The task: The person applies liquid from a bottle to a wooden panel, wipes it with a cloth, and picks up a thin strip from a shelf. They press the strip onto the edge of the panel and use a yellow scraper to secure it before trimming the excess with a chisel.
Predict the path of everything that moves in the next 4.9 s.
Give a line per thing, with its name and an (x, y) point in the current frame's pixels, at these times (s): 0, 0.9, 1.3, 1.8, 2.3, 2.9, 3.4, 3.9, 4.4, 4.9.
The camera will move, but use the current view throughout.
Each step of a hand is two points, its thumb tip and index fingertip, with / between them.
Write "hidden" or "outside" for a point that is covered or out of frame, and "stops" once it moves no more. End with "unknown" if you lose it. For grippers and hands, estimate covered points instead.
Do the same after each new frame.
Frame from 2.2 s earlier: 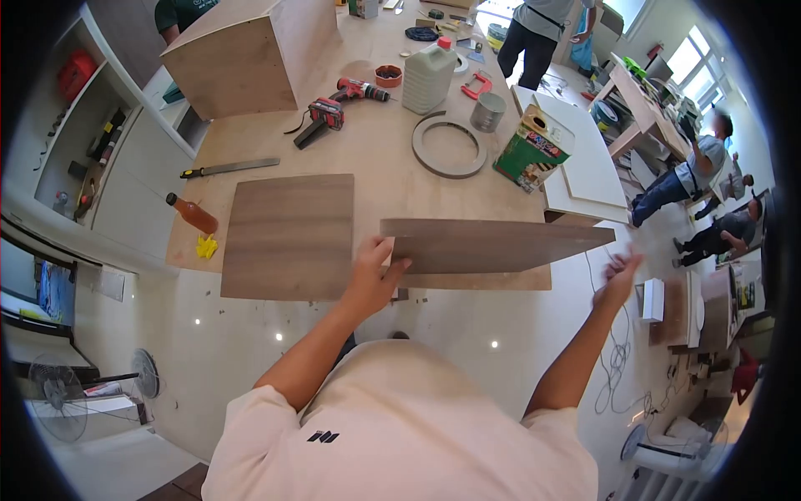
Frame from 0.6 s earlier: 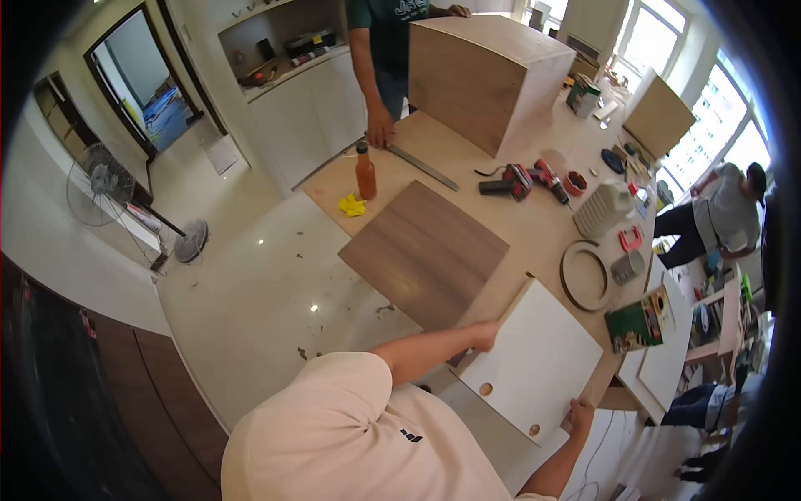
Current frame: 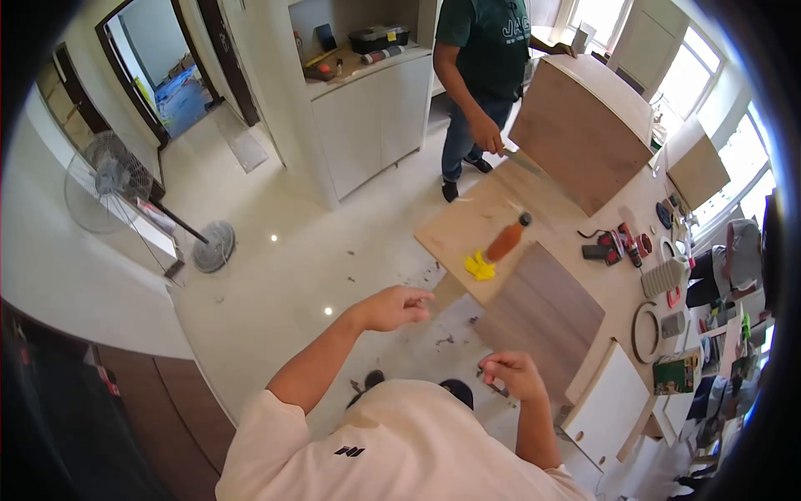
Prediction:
wood-grain panel with white back and two hinge holes: (609, 405) (609, 405) (609, 405) (609, 405) (609, 405) (614, 413) (611, 413) (665, 390) (670, 375) (650, 413)
chisel with yellow and black handle: hidden (342, 51) (371, 75) (441, 143) (409, 455) outside (599, 480) (662, 487) outside (688, 479)
left hand: (426, 316)/(435, 299) (353, 64)/(352, 67) (350, 67)/(349, 69) (410, 151)/(422, 146) (462, 402)/(475, 405) (568, 441)/(580, 440) (575, 441)/(584, 437) (670, 392)/(684, 382) (699, 385)/(707, 372) (679, 420)/(687, 407)
right hand: (491, 368)/(487, 368) (416, 170)/(419, 172) (402, 137)/(404, 146) (418, 171)/(432, 182) (419, 443)/(417, 446) outside (593, 471)/(595, 471) (655, 474)/(658, 472) outside (682, 469)/(690, 461)

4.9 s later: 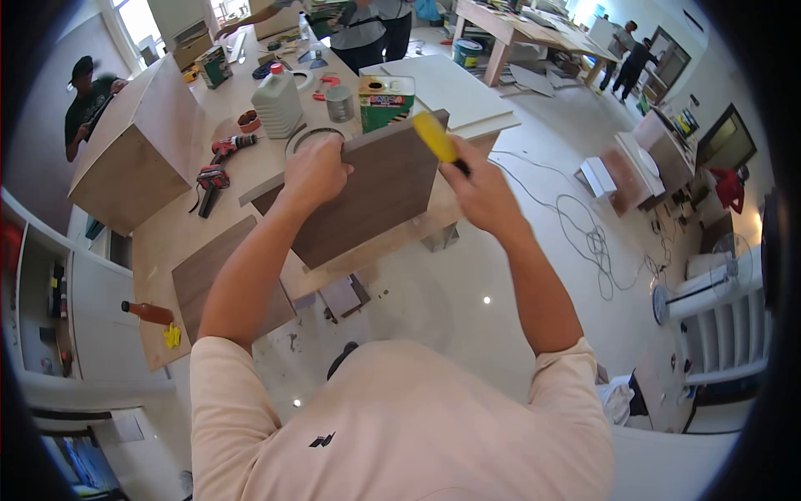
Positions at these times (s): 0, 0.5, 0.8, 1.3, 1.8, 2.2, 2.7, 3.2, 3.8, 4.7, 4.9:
wood-grain panel with white back and two hinge holes: (369, 188) (354, 198) (381, 184) (368, 197) (371, 193) (373, 193) (368, 197) (380, 185) (382, 187) (359, 236) (352, 241)
chisel with yellow and black handle: (459, 164) (386, 136) (268, 208) (435, 128) (409, 135) (472, 130) (341, 156) (222, 222) (224, 230) (260, 222) (265, 247)
left hand: (347, 169)/(336, 149) (278, 226)/(272, 204) (297, 221)/(296, 210) (298, 219)/(297, 215) (301, 222)/(298, 217) (300, 223)/(298, 217) (299, 221)/(299, 214) (296, 225)/(297, 211) (298, 227)/(298, 212) (310, 262)/(306, 237) (316, 279)/(313, 253)
right hand: (448, 166)/(454, 139) (392, 140)/(397, 121) (300, 205)/(308, 174) (444, 132)/(453, 118) (415, 150)/(416, 141) (472, 137)/(475, 132) (369, 165)/(380, 140) (262, 226)/(267, 191) (270, 224)/(274, 192) (300, 234)/(331, 201) (307, 269)/(322, 239)

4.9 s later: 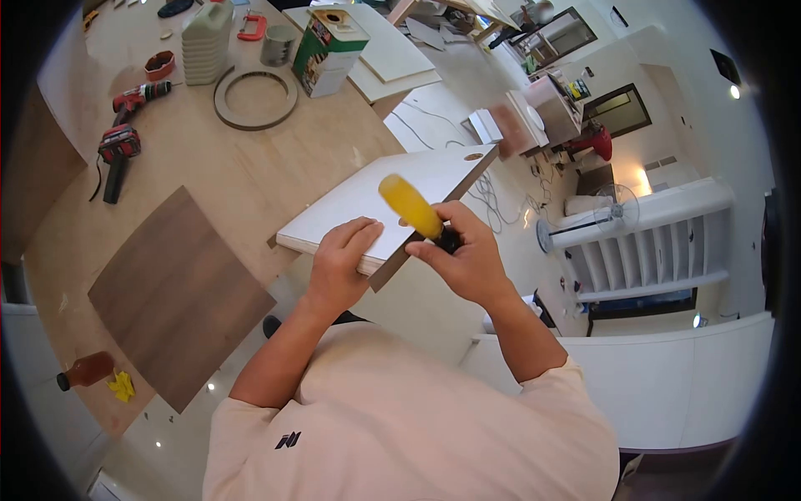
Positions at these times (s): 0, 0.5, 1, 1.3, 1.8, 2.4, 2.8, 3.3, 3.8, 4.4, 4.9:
wood-grain panel with white back and two hinge holes: (382, 207) (403, 189) (406, 178) (424, 162) (412, 164) (394, 152) (384, 146) (385, 146) (401, 156) (392, 151) (389, 144)
chisel with yellow and black handle: (447, 238) (412, 233) (400, 168) (397, 165) (457, 142) (480, 95) (478, 85) (487, 87) (454, 141) (475, 116) (357, 201)
left hand: (376, 258)/(379, 228) (374, 242)/(367, 216) (350, 206)/(338, 181) (342, 194)/(329, 172) (341, 193)/(320, 172) (314, 173)/(300, 169) (300, 162)/(287, 146) (303, 170)/(286, 152) (343, 183)/(324, 174) (348, 180)/(342, 169) (340, 182)/(339, 172)
right hand: (412, 250)/(421, 213) (385, 255)/(382, 212) (379, 199)/(374, 151) (383, 188)/(380, 143) (443, 149)/(445, 117) (472, 104)/(470, 80) (472, 96)/(466, 74) (483, 92)/(477, 74) (462, 142)/(464, 114) (476, 118)/(480, 99) (377, 197)/(385, 143)

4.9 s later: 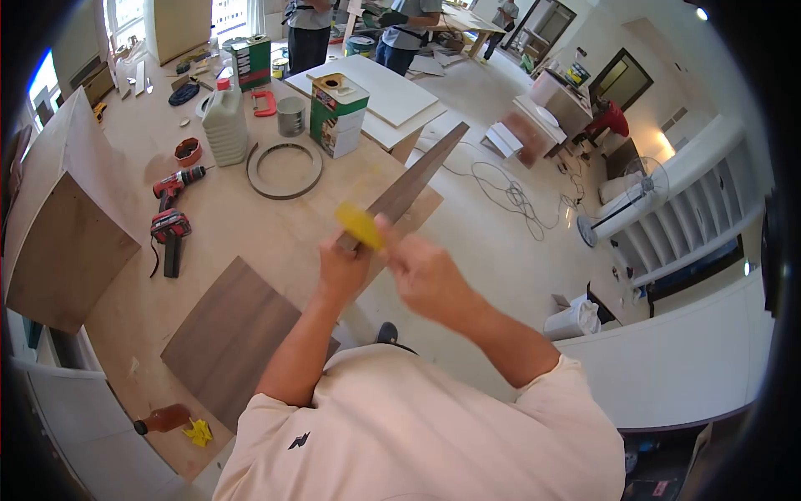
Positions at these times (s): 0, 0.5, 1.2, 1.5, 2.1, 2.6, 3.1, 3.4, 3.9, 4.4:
wood-grain panel with white back and two hinge holes: (403, 194) (403, 193) (402, 193) (407, 203) (419, 195) (417, 189) (418, 195) (413, 196) (410, 188) (396, 197)
chisel with yellow and black handle: (386, 247) (387, 252) (387, 243) (429, 184) (429, 187) (481, 127) (505, 134) (453, 154) (425, 244) (452, 191)
right hand: (402, 240)/(396, 198) (394, 252)/(384, 209) (384, 259)/(366, 220) (422, 207)/(408, 171) (434, 193)/(427, 167) (480, 146)/(470, 133) (498, 138)/(496, 128) (454, 164)/(449, 145) (428, 232)/(404, 211) (439, 210)/(430, 159)

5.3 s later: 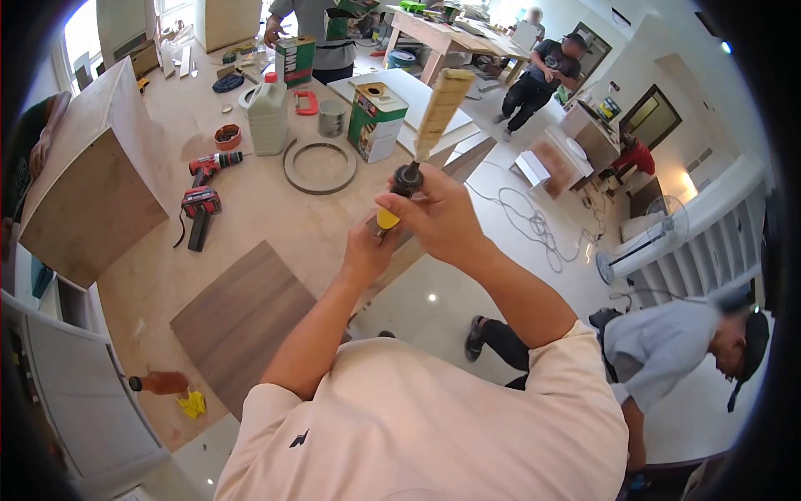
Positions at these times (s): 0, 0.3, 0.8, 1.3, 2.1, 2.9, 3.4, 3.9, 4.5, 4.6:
wood-grain panel with white back and two hinge holes: (438, 190) (439, 188) (437, 192) (442, 194) (440, 203) (443, 208) (445, 201) stops
chisel with yellow and black handle: (408, 179) (423, 175) (418, 159) (397, 161) (441, 166) (493, 134) (519, 118) (531, 110) (523, 107) (518, 109)
right hand: (388, 197)/(396, 182) (391, 198)/(399, 184) (393, 184)/(403, 169) (384, 179)/(394, 168) (418, 184)/(425, 177) (486, 141)/(487, 143) (512, 123)/(512, 126) (519, 116)/(518, 117) (515, 111)/(515, 114) (514, 110)/(514, 112)

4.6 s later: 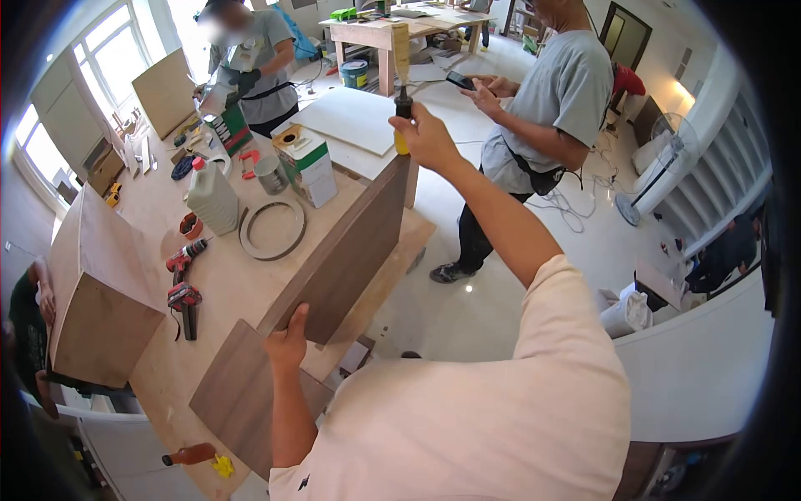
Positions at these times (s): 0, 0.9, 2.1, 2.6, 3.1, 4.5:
wood-grain panel with white back and two hinge holes: (348, 254) (331, 268) (319, 280) (310, 277) (306, 284) (322, 266)
chisel with yellow and black handle: (403, 106) (348, 164) (331, 192) (255, 269) (260, 276) (300, 313)
right hand: (394, 112)/(405, 111) (332, 185)/(339, 177) (308, 221)/(310, 205) (249, 289)/(250, 269) (253, 300)/(248, 277) (299, 312)/(294, 277)

